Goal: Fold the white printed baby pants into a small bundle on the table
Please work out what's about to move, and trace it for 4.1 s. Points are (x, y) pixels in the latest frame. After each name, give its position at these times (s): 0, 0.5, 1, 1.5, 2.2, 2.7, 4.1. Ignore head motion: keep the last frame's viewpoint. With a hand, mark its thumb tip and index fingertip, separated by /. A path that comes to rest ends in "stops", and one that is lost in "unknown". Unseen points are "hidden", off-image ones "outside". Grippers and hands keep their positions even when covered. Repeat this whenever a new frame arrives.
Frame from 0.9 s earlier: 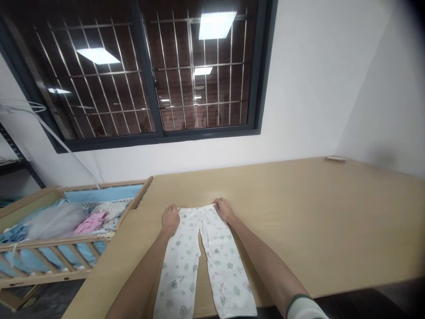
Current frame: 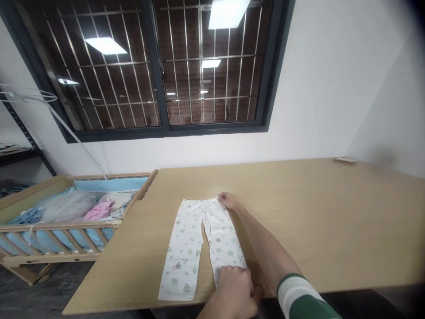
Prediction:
white printed baby pants: (203, 243) (187, 238) (178, 251) (179, 240) (179, 240) (193, 247) (201, 242)
left hand: (261, 289)/(250, 284) (191, 267)/(191, 284) (158, 289)/(159, 302) (191, 311)/(184, 288) (187, 312)/(191, 287) (212, 302)/(204, 276) (188, 210)/(190, 207)
right hand: (219, 198)/(220, 198) (200, 189)/(202, 184) (182, 200)/(182, 196) (159, 288)/(146, 264) (185, 207)/(183, 199) (194, 209)/(187, 200) (208, 206)/(205, 201)

